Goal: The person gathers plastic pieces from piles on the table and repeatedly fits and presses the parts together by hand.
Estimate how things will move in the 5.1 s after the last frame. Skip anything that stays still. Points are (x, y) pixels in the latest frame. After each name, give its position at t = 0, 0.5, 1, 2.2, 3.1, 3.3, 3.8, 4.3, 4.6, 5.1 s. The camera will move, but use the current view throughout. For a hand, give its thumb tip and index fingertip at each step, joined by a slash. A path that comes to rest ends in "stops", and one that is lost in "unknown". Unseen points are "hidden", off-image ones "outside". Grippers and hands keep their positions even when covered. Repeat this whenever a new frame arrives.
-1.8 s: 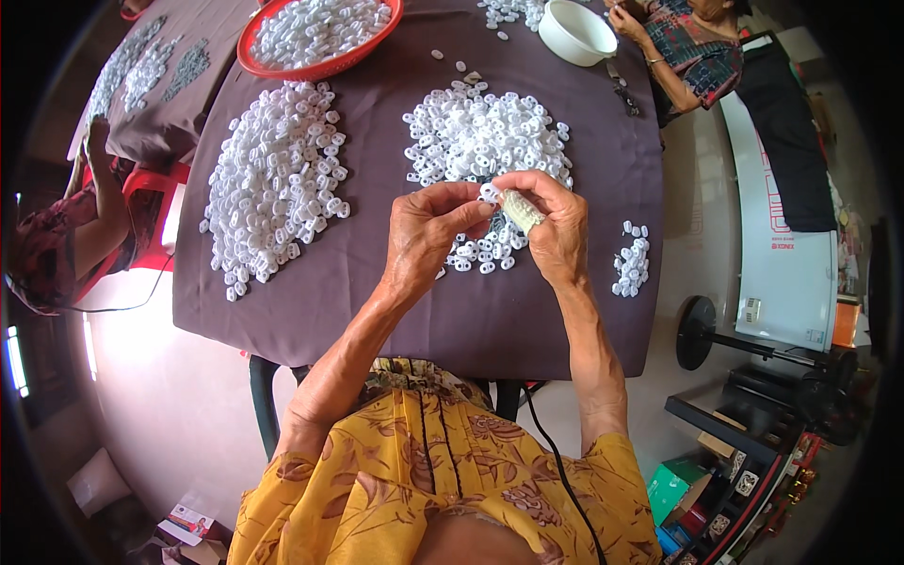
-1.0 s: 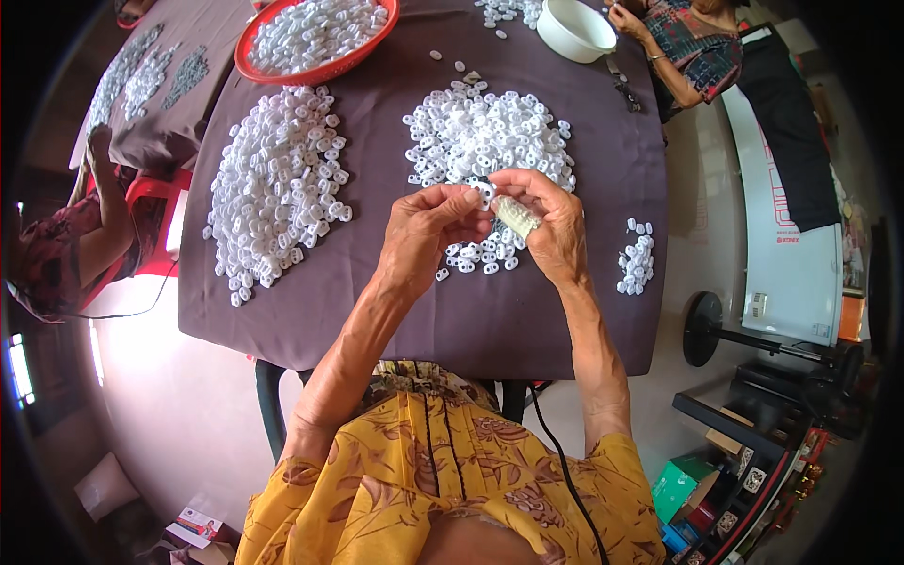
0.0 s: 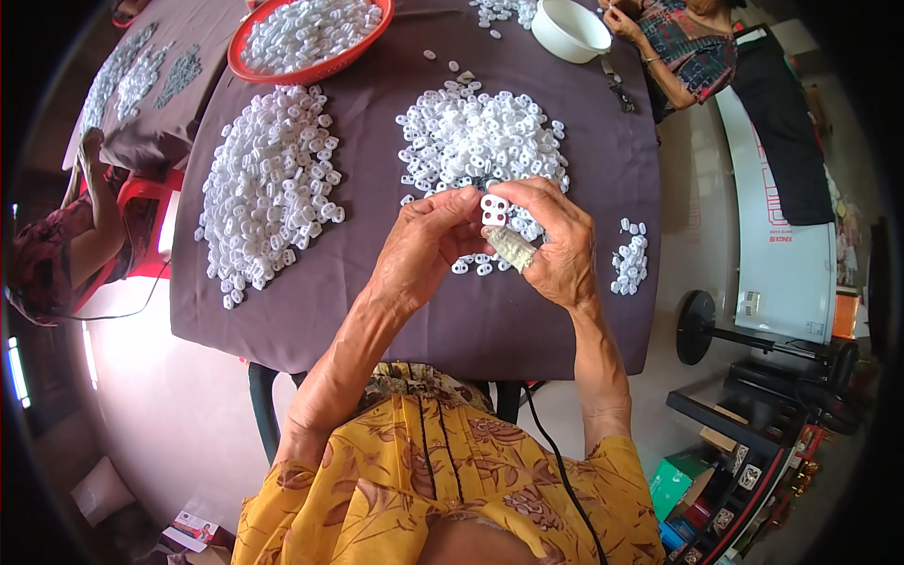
white oval plastic cord lock: (494, 210) (494, 211) (502, 220) (517, 218) (507, 218) (506, 216) (504, 217) (508, 219) (511, 222) (500, 222)
left hand: (467, 189)/(485, 204) (474, 200)/(487, 207) (477, 207)/(496, 215) (507, 224)/(517, 226) (489, 203)/(499, 215) (488, 203)/(499, 214) unknown
right hand: (489, 227)/(498, 188) (490, 228)/(497, 189) (497, 240)/(506, 196) (546, 235)/(529, 204) (514, 231)/(510, 197) (512, 230)/(508, 199) (524, 228)/(505, 205) (516, 230)/(515, 204) (517, 236)/(520, 208) (505, 231)/(504, 207)

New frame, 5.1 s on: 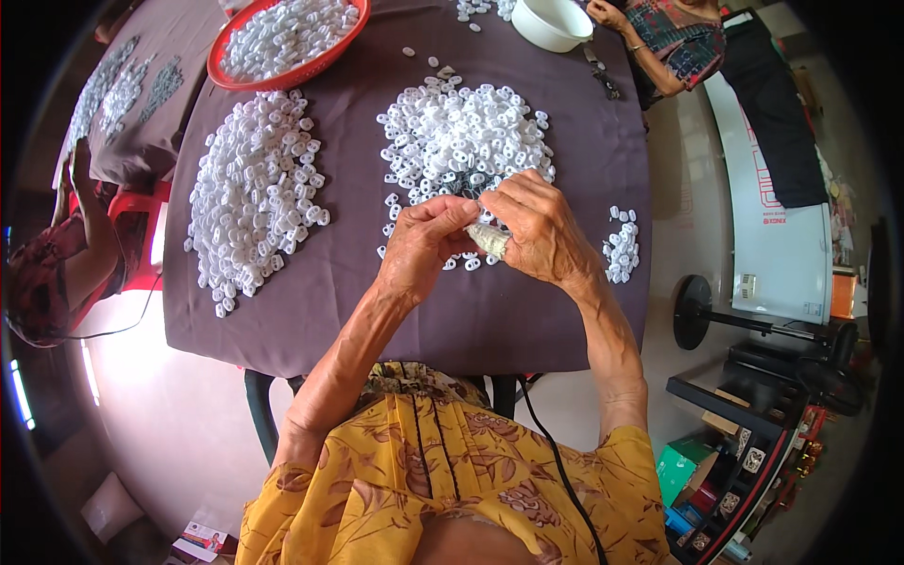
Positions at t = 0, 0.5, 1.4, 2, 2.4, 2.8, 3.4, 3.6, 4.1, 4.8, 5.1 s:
white oval plastic cord lock: (484, 216) (479, 217) (280, 213) hidden hidden hidden hidden hidden hidden hidden hidden
small white plastic insert: hidden hidden hidden hidden (405, 186) (443, 191) (478, 196) (477, 197) (479, 199) (482, 202) (470, 193)
left hand: (468, 202)/(478, 211) (466, 205)/(475, 214) (291, 207)/(285, 197) (392, 199)/(389, 190) (401, 190)/(401, 186) (436, 193)/(439, 191) (477, 202)/(476, 197) (477, 203)/(477, 198) (478, 207)/(479, 198) (479, 208)/(479, 202) (469, 197)/(468, 193)
right hand: (491, 225)/(487, 201) (496, 215)/(493, 213) (483, 222)/(478, 211) (502, 217)/(485, 206) (471, 217)/(467, 220) (478, 200)/(480, 199) (505, 197)/(494, 177) (502, 196)/(494, 174) (501, 200)/(492, 180) (500, 210)/(487, 180) (509, 203)/(495, 174)

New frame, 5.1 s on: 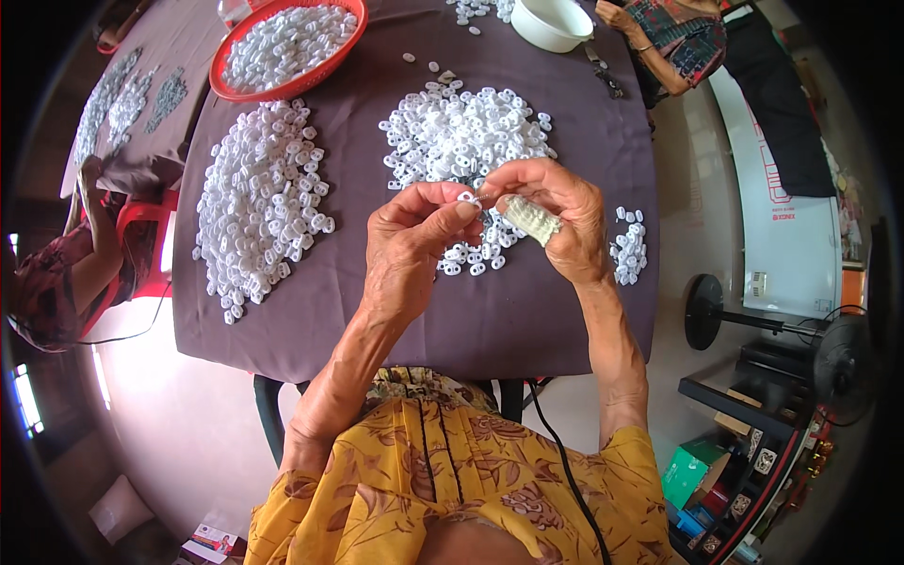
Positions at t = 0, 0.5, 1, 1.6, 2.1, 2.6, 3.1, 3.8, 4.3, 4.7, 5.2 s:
small white plastic insert: (468, 199) (471, 203) (466, 197) (464, 192) (466, 199) (447, 187) (437, 187) (465, 207) (463, 199) stops
left hand: (467, 203)/(466, 199) (473, 207)/(473, 204) (467, 204)/(468, 199) (457, 198)/(463, 190) (463, 203)/(468, 196) (443, 194)/(444, 178) (424, 189)/(435, 176) (459, 208)/(461, 207) (447, 199)/(451, 203) (455, 199)/(461, 197) (454, 201)/(458, 192)
right hand: (507, 207)/(492, 179) (511, 209)/(490, 193) (489, 200)/(482, 193) (482, 204)/(478, 195) (493, 202)/(481, 187) (496, 190)/(481, 179) (473, 206)/(475, 211) (495, 207)/(485, 202) (475, 204)/(475, 190) (477, 199)/(469, 192) (495, 209)/(487, 196)

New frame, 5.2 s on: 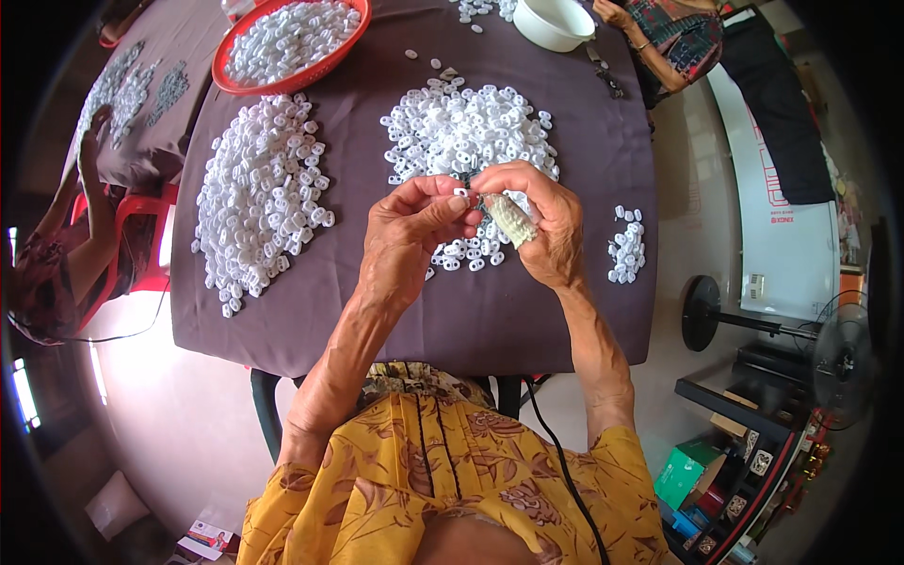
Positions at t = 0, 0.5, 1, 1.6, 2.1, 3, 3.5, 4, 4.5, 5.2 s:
small white plastic insert: (460, 192) (459, 188) (460, 184) (455, 190) (473, 204) (473, 206) (469, 207) (467, 196) (459, 190) (410, 173)
left hand: (456, 195)/(459, 186) (450, 189)/(445, 186) (458, 194)/(463, 181) (451, 195)/(459, 189) (468, 210)/(475, 194) (467, 213)/(470, 200) (467, 214)/(466, 199) (466, 204)/(465, 188) (456, 194)/(456, 182) (413, 178)/(420, 180)
right hand: (496, 204)/(488, 191) (491, 209)/(478, 194) (497, 203)/(483, 190) (495, 207)/(485, 192) (499, 205)/(490, 193) (504, 208)/(491, 199) (501, 209)/(486, 199) (491, 201)/(480, 185) (477, 205)/(477, 190) (473, 183)/(464, 175)

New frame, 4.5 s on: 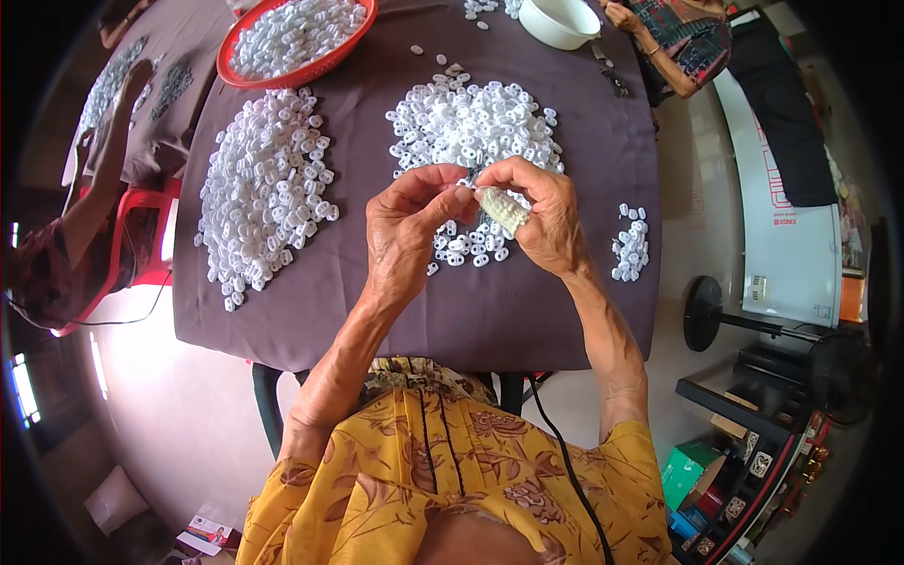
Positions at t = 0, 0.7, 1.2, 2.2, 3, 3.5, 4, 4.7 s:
small white plastic insert: (466, 185) (417, 167) (410, 167) (458, 185) (463, 185) (464, 183) (476, 176) (472, 175)
white oval two-hole plastic shell: hidden hidden (463, 186) (487, 189) (487, 191) (495, 179) (494, 162) (492, 163)
left hand: (463, 189)/(463, 176) (420, 172)/(426, 174) (413, 169)/(418, 171) (461, 184)/(466, 187) (463, 186)/(470, 187) (463, 186)/(469, 187) (476, 180)/(482, 182) (474, 181)/(481, 180)
right hand: (483, 200)/(484, 185) (479, 179)/(470, 171) (471, 185)/(464, 184) (506, 194)/(494, 181) (501, 195)/(495, 182) (507, 184)/(496, 170) (514, 170)/(501, 151) (512, 168)/(498, 148)

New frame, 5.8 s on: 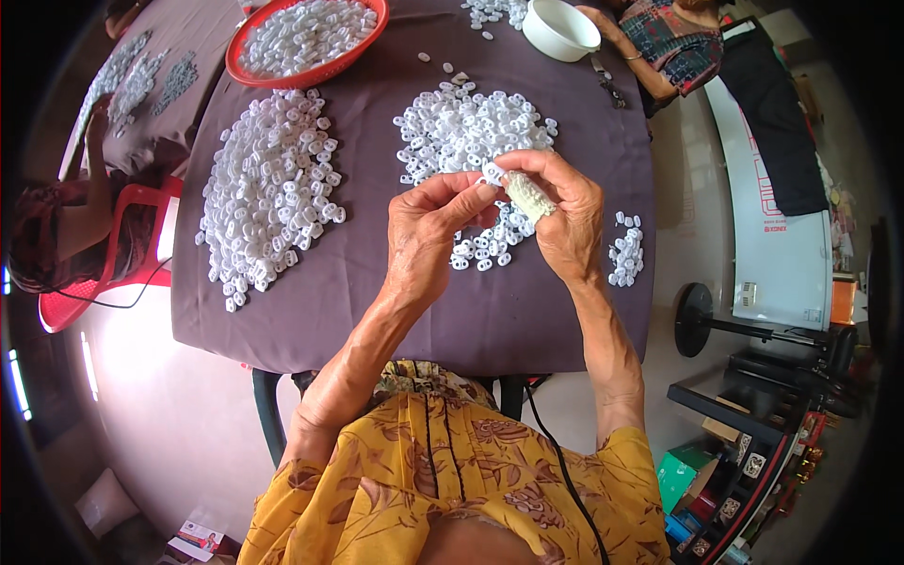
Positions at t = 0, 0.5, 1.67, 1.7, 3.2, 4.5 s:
white oval two-hole plastic shell: (493, 174) (491, 177) (494, 196) (494, 195) (487, 205) (490, 214)
left hand: (487, 186)/(491, 184) (486, 187)/(490, 186) (482, 186)/(489, 198) (481, 187)/(488, 198) (474, 190)/(480, 206) (476, 201)/(483, 211)
right hand: (513, 181)/(500, 163) (509, 183)/(497, 169) (499, 208)/(489, 175) (498, 209)/(488, 176) (495, 212)/(501, 200) (495, 216)/(501, 213)

